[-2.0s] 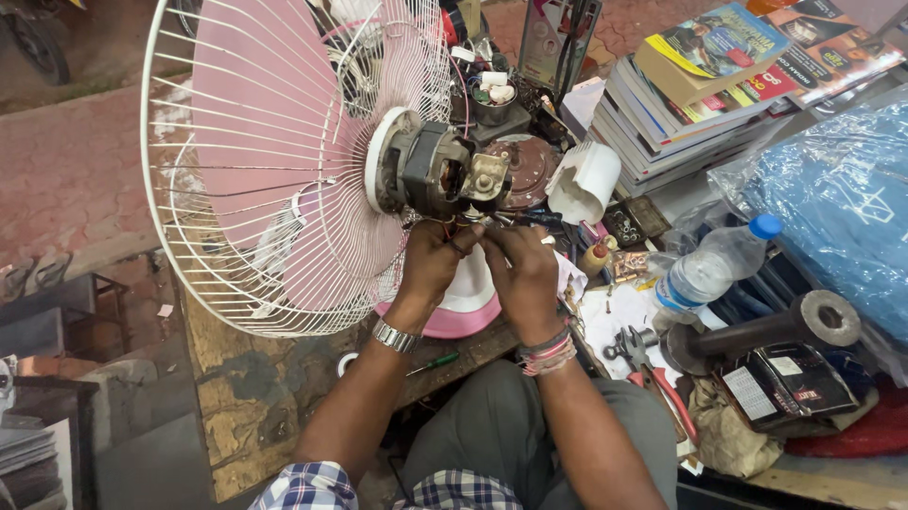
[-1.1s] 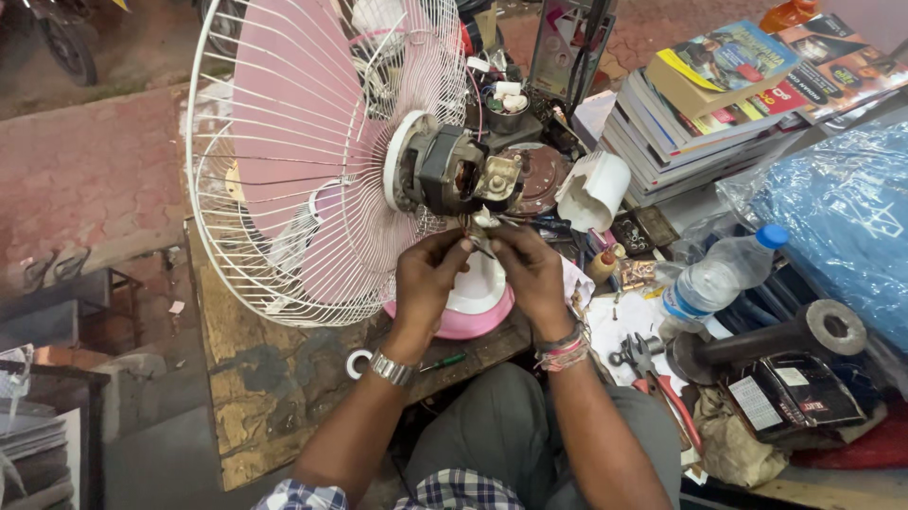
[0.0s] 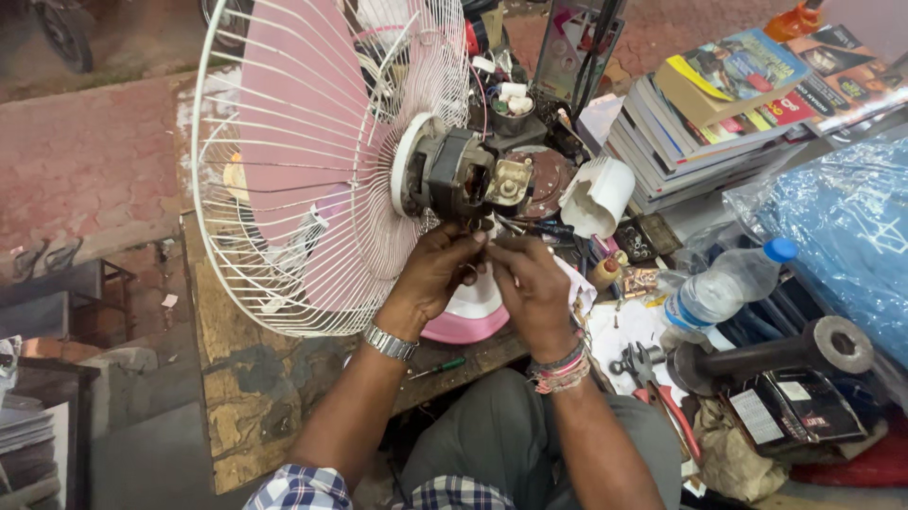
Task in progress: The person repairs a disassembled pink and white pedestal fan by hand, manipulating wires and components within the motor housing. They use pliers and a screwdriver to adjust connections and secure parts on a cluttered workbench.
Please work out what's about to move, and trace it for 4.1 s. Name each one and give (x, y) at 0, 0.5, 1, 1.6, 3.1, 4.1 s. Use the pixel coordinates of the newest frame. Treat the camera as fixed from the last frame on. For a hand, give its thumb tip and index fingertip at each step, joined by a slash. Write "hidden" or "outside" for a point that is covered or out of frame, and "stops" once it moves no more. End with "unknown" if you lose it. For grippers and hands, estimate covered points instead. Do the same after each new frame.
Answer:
black tape roll: hidden hidden hidden (388, 357) (498, 310) (456, 318)
left hand: (478, 235)/(482, 236) (471, 227)/(480, 228) (464, 228)/(472, 220) (401, 385)/(396, 352) (499, 336)/(506, 313) (466, 333)/(453, 325)
right hand: (493, 262)/(491, 242) (486, 246)/(495, 229) (471, 236)/(480, 221) (556, 315)/(558, 297) (514, 323)/(518, 291) (518, 325)/(506, 325)

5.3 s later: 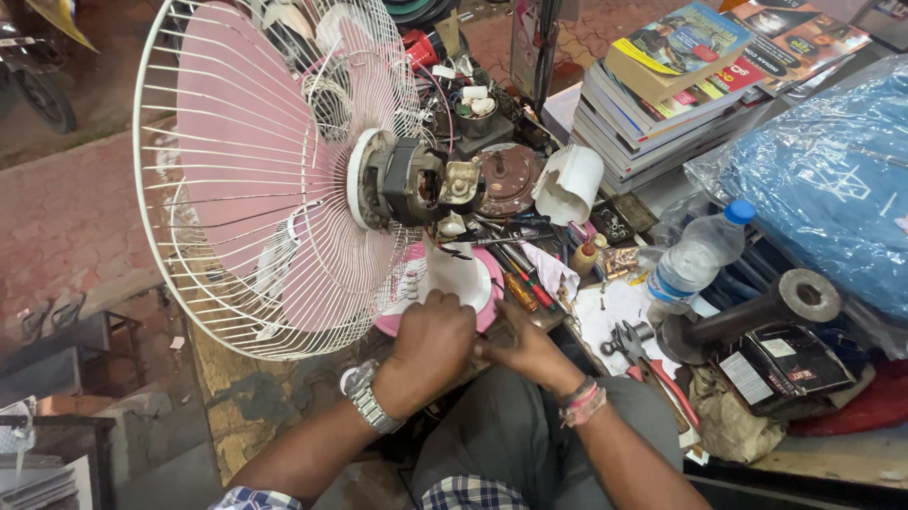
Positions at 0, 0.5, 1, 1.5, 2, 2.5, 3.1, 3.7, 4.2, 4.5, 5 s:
strip of black tape: hidden hidden hidden hidden (503, 300) (516, 227) (470, 244) (458, 239) (460, 237) (447, 247) (455, 246)
left hand: (471, 353)/(459, 332) (475, 364)/(467, 341) (446, 379)/(447, 356) (421, 349)/(417, 338) (451, 248)/(445, 243) (444, 244)/(444, 239) (440, 247)/(445, 242) (441, 253)/(445, 243) (444, 249)/(446, 240) (444, 249)/(447, 242) (450, 245)/(449, 243)
right hand: (482, 352)/(489, 304) (479, 369)/(477, 362) (550, 356)/(540, 382) (485, 353)/(479, 307) (496, 327)/(501, 281) (503, 248)/(511, 207) (466, 250)/(480, 220) (467, 237)/(462, 225) (497, 241)/(522, 216) (453, 265)/(449, 238) (462, 253)/(468, 237)

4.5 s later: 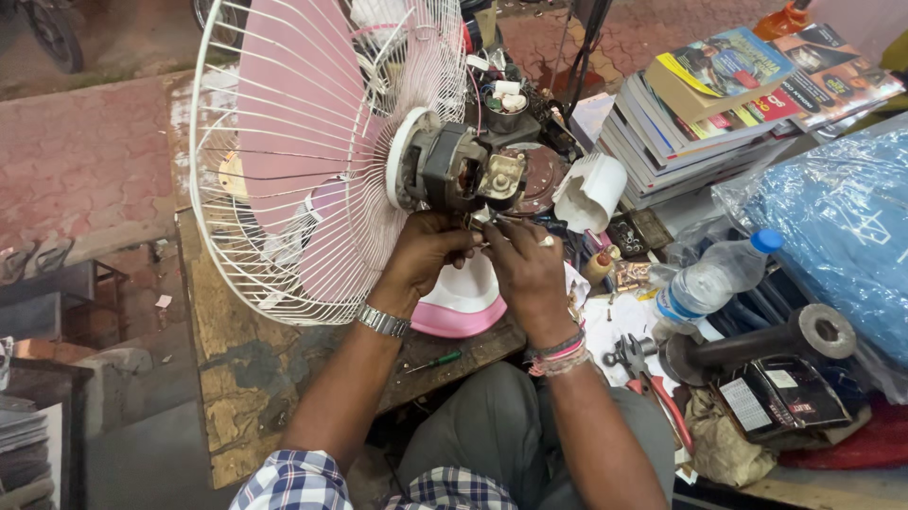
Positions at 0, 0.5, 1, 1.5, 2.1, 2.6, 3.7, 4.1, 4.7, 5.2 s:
left hand: (474, 236)/(477, 230) (482, 233)/(479, 231) (482, 234)/(481, 230) (478, 236)/(479, 231) (477, 227)/(477, 231) (475, 228)/(476, 227) (473, 226)/(475, 232) (472, 243)/(463, 225) (475, 216)/(456, 211) (565, 259)/(555, 257)
right hand: (485, 254)/(486, 225) (492, 243)/(500, 227) (505, 252)/(504, 232) (491, 228)/(491, 225) (500, 231)/(504, 222) (486, 234)/(490, 239) (488, 241)/(488, 240) (512, 245)/(519, 221) (613, 226)/(622, 213) (636, 215)/(644, 209)

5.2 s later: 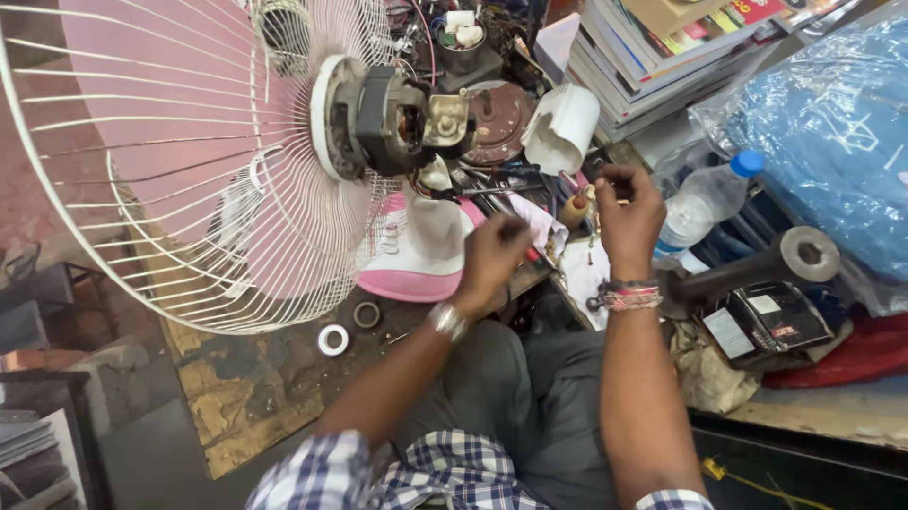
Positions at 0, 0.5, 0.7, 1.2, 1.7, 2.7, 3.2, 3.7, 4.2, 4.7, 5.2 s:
pink and white fan: (335, 119) (335, 119) (335, 119) (335, 119) (335, 119) (331, 132) (330, 128) (317, 151) (318, 155) (311, 156) (321, 157)
white plastic motor cover: (560, 129) (564, 137) (565, 141) (557, 140) (380, 344) (248, 327) stops
metal T-handle socket wrench: (497, 191) (497, 191) (497, 191) (497, 191) (497, 191) (497, 191) (497, 191) (497, 191) (482, 199) (523, 158) (527, 174)
left hand: (530, 235)/(522, 234) (575, 155)/(573, 157) (572, 146)/(573, 150) (552, 148)/(548, 152) (390, 381)/(386, 354) (453, 250)/(388, 230) (455, 244)/(395, 216) (441, 268)/(388, 233) (443, 274)/(384, 239) stops
right hand: (600, 183)/(608, 177) (611, 193)/(615, 186) (609, 193)/(611, 187) (618, 194)/(630, 181) (553, 230)/(564, 214) (504, 264)/(508, 250) (495, 259)/(500, 254) (490, 245)/(490, 242) (456, 224)/(457, 221) (515, 193)/(514, 191) (478, 245)/(485, 240)

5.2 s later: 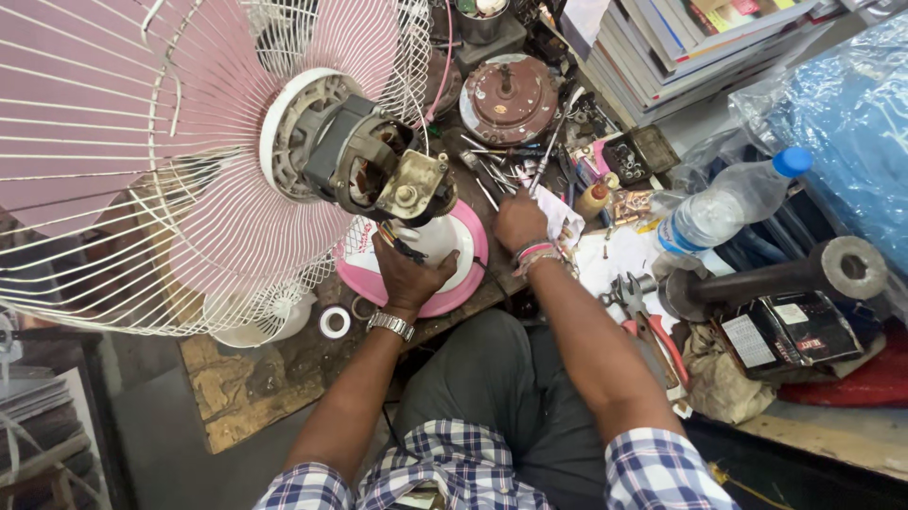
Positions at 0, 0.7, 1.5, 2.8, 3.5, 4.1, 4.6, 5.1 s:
pink and white fan: (309, 137) (309, 136) (310, 137) (307, 132) (308, 140) (292, 137) (290, 150) (296, 152)
left hand: (457, 256)/(389, 219) (456, 257)/(386, 218) (458, 257)/(386, 221) (456, 256)/(380, 224) (455, 258)/(379, 226) (448, 268)/(403, 234) (445, 277)/(391, 239) (445, 278)/(399, 245)
right hand: (499, 218)/(506, 212) (545, 197)/(537, 190) (528, 204)/(527, 204) (519, 245)/(539, 227) (503, 240)/(527, 216) (525, 228)/(528, 225) (506, 233)/(511, 232) (485, 212)/(483, 212)

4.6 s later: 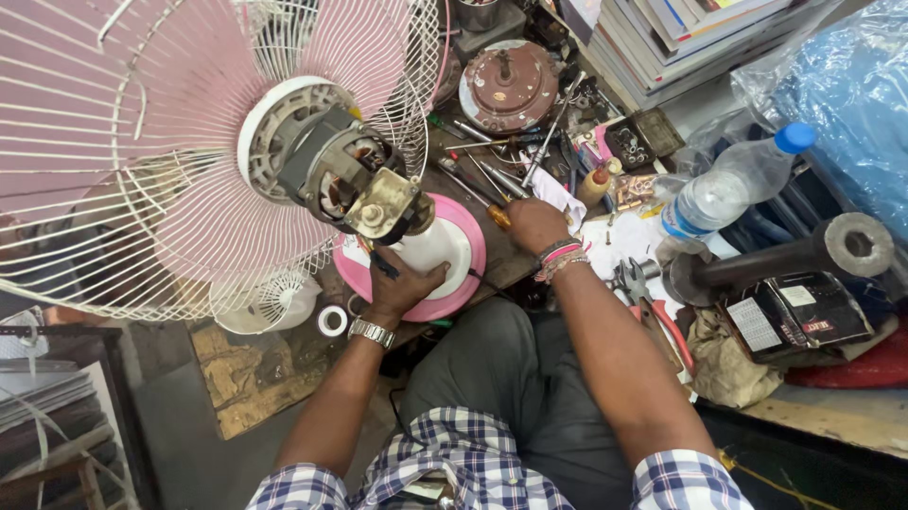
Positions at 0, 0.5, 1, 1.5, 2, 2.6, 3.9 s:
pink and white fan: (291, 142) (297, 146) (299, 151) (321, 135) (324, 125) (316, 135) (273, 114)
left hand: (449, 266)/(395, 230) (449, 268)/(403, 236) (450, 269)/(420, 243) (419, 300)/(382, 272) (363, 241)/(366, 232) (337, 236)/(328, 234) (352, 302)/(344, 283)
right hand: (510, 223)/(516, 221) (489, 202)/(487, 202) (491, 215)/(495, 218) (432, 274)/(443, 194) (395, 254)/(419, 198) (396, 269)/(419, 204) (411, 281)/(423, 237)

